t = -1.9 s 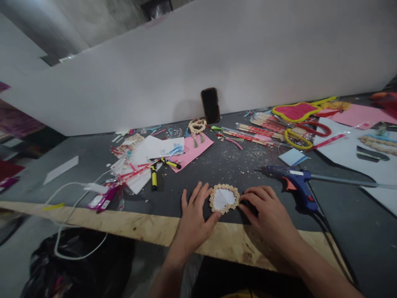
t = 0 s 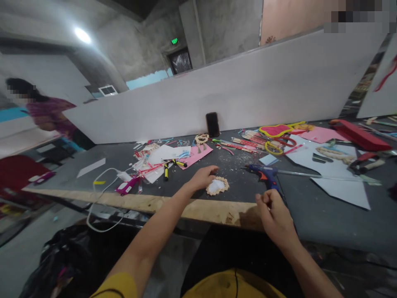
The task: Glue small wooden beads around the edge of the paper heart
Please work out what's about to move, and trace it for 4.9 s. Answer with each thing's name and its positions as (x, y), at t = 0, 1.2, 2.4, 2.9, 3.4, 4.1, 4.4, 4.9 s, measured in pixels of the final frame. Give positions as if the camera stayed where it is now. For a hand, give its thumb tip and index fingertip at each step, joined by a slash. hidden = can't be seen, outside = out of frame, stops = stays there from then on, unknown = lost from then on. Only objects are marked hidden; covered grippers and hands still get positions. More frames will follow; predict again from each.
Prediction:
bead-edged paper heart: (216, 186) (224, 193) stops
left hand: (219, 175)/(220, 170) (215, 184)/(221, 180) (218, 183)/(223, 179) stops
right hand: (256, 197)/(264, 205) (245, 179)/(242, 182) (232, 179)/(231, 181) (228, 182)/(227, 182) (227, 181)/(227, 181) (235, 176)/(232, 176) (236, 185)/(234, 185) (234, 187)/(230, 187)

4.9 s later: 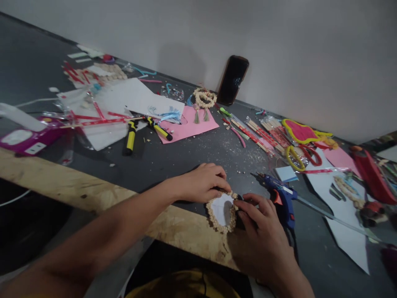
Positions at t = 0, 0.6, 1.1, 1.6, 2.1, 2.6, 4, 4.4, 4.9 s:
right hand: (243, 210)/(234, 203) (247, 205)/(240, 198) (238, 194)/(236, 195) (239, 194)/(237, 195) (246, 203)/(240, 201) (246, 207)/(241, 205) (231, 210)/(238, 210) (246, 207)/(242, 204) (243, 204)/(238, 203)

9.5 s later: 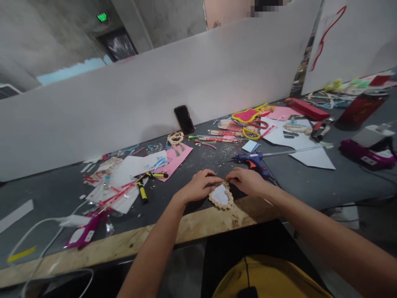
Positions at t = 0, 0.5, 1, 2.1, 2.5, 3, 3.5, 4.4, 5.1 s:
blue hot glue gun: (253, 160) (253, 160) (253, 160) (253, 160) (253, 160) (253, 160) (253, 160) (253, 157) (251, 171)
left hand: (215, 187)/(223, 181) (214, 187)/(223, 182) (215, 187)/(223, 181) (224, 213)/(204, 175) (228, 211)/(209, 172) (237, 230)/(232, 230) (206, 202)/(189, 178) (216, 208)/(212, 169) (211, 187)/(214, 181)
right hand: (231, 179)/(225, 181) (231, 180)/(225, 181) (232, 179)/(225, 180) (258, 209)/(257, 212) (257, 210)/(262, 218) (262, 194)/(256, 193) (260, 165)/(266, 164) (251, 169)/(252, 164) (250, 181)/(248, 176)

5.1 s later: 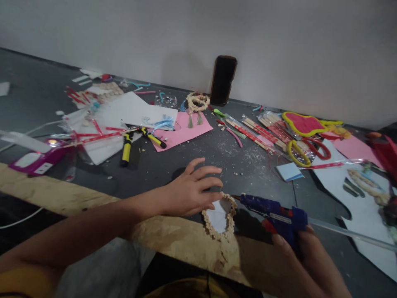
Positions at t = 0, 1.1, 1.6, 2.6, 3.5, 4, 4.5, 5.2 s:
blue hot glue gun: (279, 217) (270, 220) (270, 220) (279, 194) (281, 197) stops
right hand: (273, 234)/(269, 218) (263, 231)/(264, 216) (263, 232)/(264, 217) (285, 208)/(293, 211) (231, 198)/(230, 194) (229, 196)/(229, 195) (229, 196)/(229, 196) (242, 200)/(237, 193)

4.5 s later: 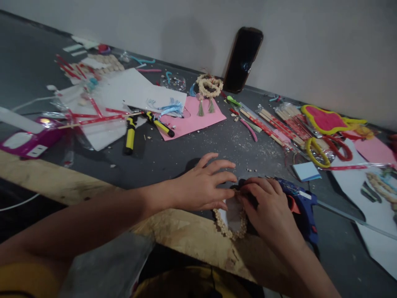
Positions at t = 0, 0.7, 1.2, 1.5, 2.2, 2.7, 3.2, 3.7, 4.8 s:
blue hot glue gun: (299, 201) (299, 201) (299, 201) (299, 201) (299, 201) (296, 196) (309, 206) stops
left hand: (228, 207)/(231, 196) (227, 208)/(233, 196) (228, 208)/(231, 196) (228, 206)/(235, 196) (228, 207)/(238, 197) (228, 207)/(239, 197) (228, 208)/(238, 197) (230, 209)/(236, 193) (229, 197)/(235, 195)
right hand: (243, 194)/(242, 194) (259, 201)/(252, 192) (245, 196)/(240, 194) (244, 196)/(239, 194) (308, 215)/(309, 204) (296, 215)/(301, 217) (269, 211)/(265, 199) (244, 195)/(239, 196) (245, 195)/(239, 195)

